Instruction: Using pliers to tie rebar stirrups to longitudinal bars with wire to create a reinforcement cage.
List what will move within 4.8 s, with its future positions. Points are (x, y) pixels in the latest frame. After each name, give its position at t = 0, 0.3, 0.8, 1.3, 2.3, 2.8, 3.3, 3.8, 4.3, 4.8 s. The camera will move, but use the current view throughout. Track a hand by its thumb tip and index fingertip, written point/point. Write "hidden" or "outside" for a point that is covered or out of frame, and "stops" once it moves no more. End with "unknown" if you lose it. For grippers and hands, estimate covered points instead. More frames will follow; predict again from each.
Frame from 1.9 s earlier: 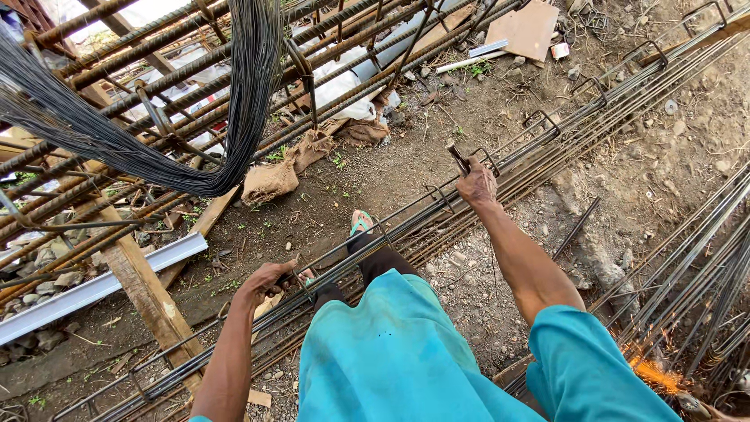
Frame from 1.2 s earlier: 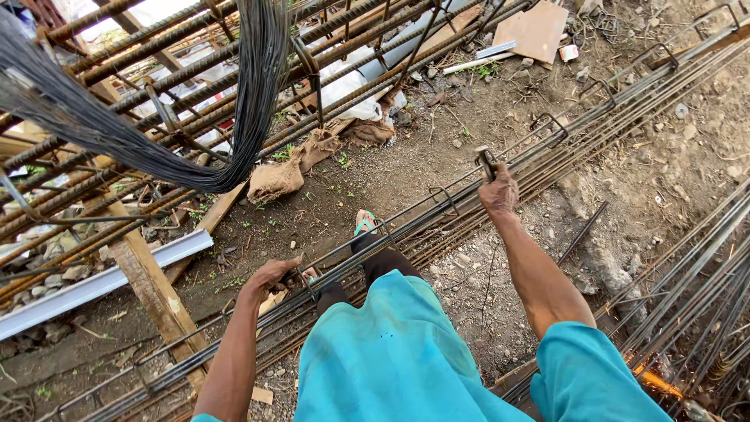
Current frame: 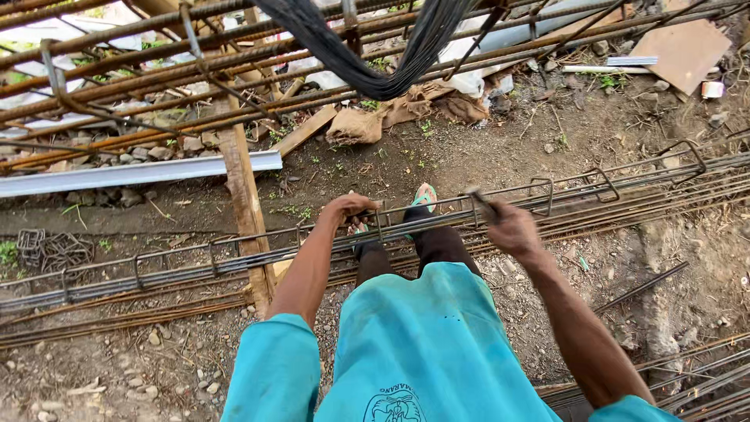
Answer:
red-handled steel pliers: (487, 209) (407, 225) (406, 249) (406, 246) (414, 252) (398, 247) (399, 245) (400, 242) (412, 241) (417, 237)
left hand: (375, 204)/(372, 216) (373, 208)/(372, 222) (378, 203)/(377, 212) (382, 200)/(382, 213) (395, 206)/(392, 211) (390, 213)/(378, 220) (294, 273)/(289, 267) (298, 252)/(303, 267) (299, 252)/(303, 264) (362, 243)/(359, 235)
right hand: (486, 214)/(483, 213) (409, 237)/(410, 219) (415, 261)/(410, 232) (405, 253)/(409, 240) (410, 259)/(416, 250) (398, 255)/(399, 243) (395, 254)/(399, 246) (392, 248)/(399, 249) (406, 244)/(412, 248) (406, 244)/(415, 238)

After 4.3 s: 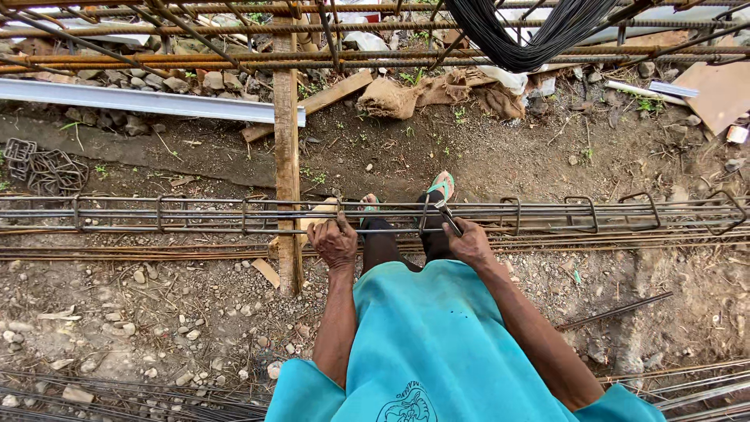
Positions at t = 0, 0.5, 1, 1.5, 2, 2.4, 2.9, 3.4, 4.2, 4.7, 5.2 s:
red-handled steel pliers: (452, 224) (464, 221) (473, 210) (468, 222) (450, 207) (433, 203) (423, 190) (436, 193) (427, 192) (442, 183) (438, 178)
left hand: (340, 214)/(341, 227) (416, 217)/(411, 208) (410, 207)/(430, 184) (412, 203)/(422, 190) (417, 204)/(422, 199) (412, 189)/(408, 198) (406, 192)/(402, 193) (413, 191)/(412, 197) (420, 189)/(423, 186) (411, 202)/(423, 186) (420, 192)/(418, 182)
right hand: (445, 226)/(450, 231) (453, 226)/(460, 221) (463, 217)/(468, 207) (463, 230)/(467, 221) (452, 220)/(449, 206) (438, 217)/(436, 202) (428, 208)/(424, 199) (439, 210)/(441, 210) (434, 206)/(429, 199) (444, 195)/(430, 187) (431, 195)/(430, 179)

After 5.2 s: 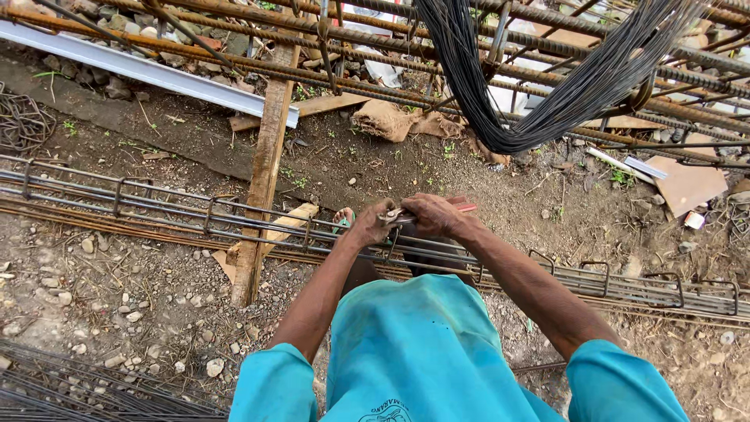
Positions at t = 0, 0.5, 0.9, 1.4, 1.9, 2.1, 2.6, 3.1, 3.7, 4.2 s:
red-handled steel pliers: (416, 215) (411, 208) (400, 206) (394, 195) (399, 214) (454, 222) (442, 204) (438, 198) (447, 197) (438, 198)
left hand: (396, 224)/(396, 214) (401, 235)/(398, 233) (398, 235)/(390, 210) (398, 231)/(392, 222) (397, 212)/(394, 210) (404, 218)/(399, 221) (404, 204)/(408, 208) (407, 200)/(409, 205) (429, 220)/(417, 186) (439, 211)/(428, 197)
right hand: (407, 230)/(408, 214) (408, 220)/(400, 209) (408, 219)/(409, 218) (394, 209)/(399, 214) (406, 225)/(384, 191) (481, 234)/(458, 221) (455, 213)/(430, 215) (448, 206)/(429, 205) (441, 218)/(434, 209) (440, 193)/(424, 184)

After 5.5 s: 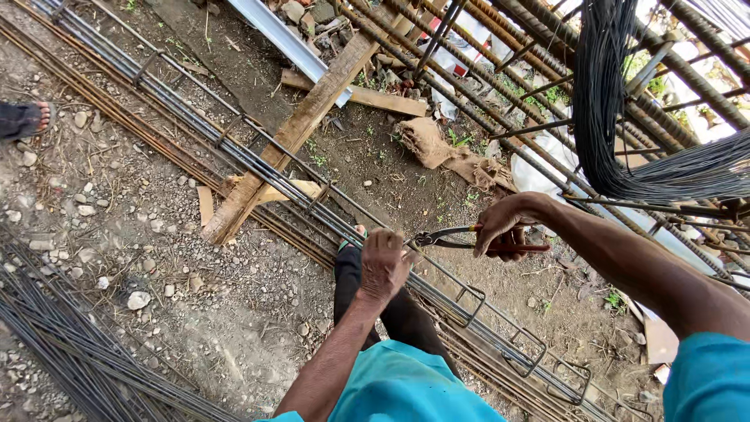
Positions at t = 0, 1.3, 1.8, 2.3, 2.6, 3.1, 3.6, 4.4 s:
left hand: (421, 250)/(399, 237) (466, 251)/(467, 220) (463, 242)/(458, 213) (463, 253)/(468, 232) (466, 259)/(469, 226) (466, 256)/(461, 215) (461, 249)/(460, 215) (486, 237)/(482, 213)
right hand: (476, 258)/(494, 257) (505, 253)/(495, 230) (500, 239)/(493, 223) (483, 258)/(484, 226) (498, 259)/(503, 245) (508, 245)/(492, 227) (496, 243)/(498, 234) (493, 243)/(495, 218)

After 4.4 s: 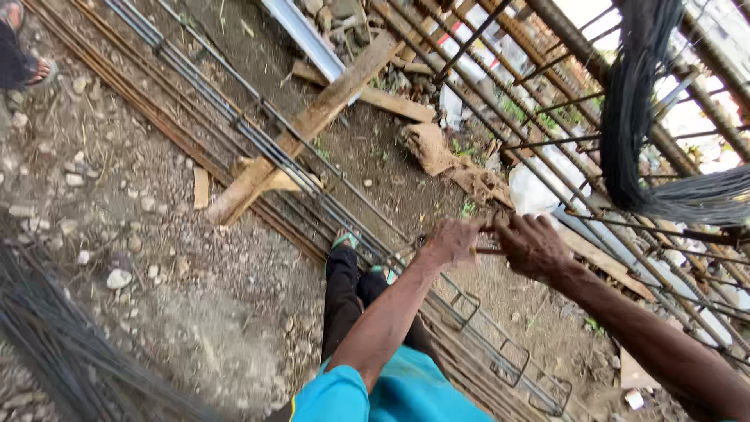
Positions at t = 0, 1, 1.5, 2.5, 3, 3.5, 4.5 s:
red-handled steel pliers: (480, 240) (485, 242) (484, 243) (492, 266) (461, 270) (457, 269) (385, 277)
left hand: (488, 246)/(485, 223) (459, 250)/(476, 227) (463, 263)/(470, 236) (482, 276)/(479, 254) (383, 256)/(371, 258) (375, 253)/(374, 259) (412, 257)/(398, 233)
right hand: (493, 252)/(497, 228) (485, 249)/(501, 237) (498, 266)/(492, 229) (515, 298)/(514, 296) (488, 287)/(486, 281) (476, 287)/(482, 288) (368, 286)/(359, 275)

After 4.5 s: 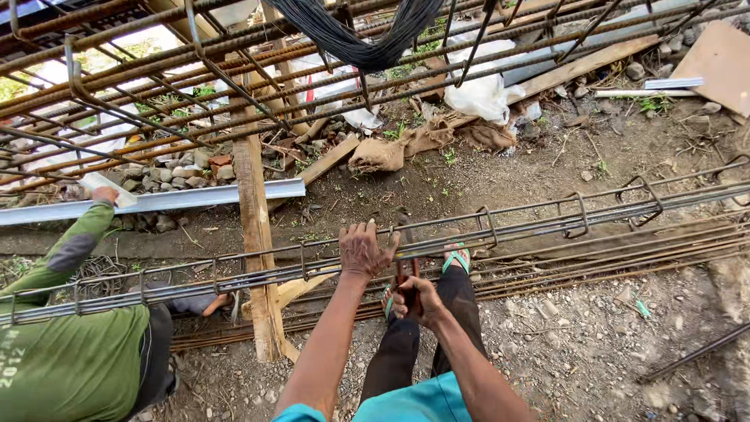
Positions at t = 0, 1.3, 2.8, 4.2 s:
red-handled steel pliers: (407, 267) (408, 264) (390, 309) (396, 310)
left hand: (397, 235)/(377, 232) (394, 231)/(377, 239) (398, 220)/(407, 223) (404, 215)/(392, 231)
right hand: (402, 286)/(391, 286) (408, 283)/(399, 284) (381, 339)/(382, 340) (385, 341)/(386, 346)

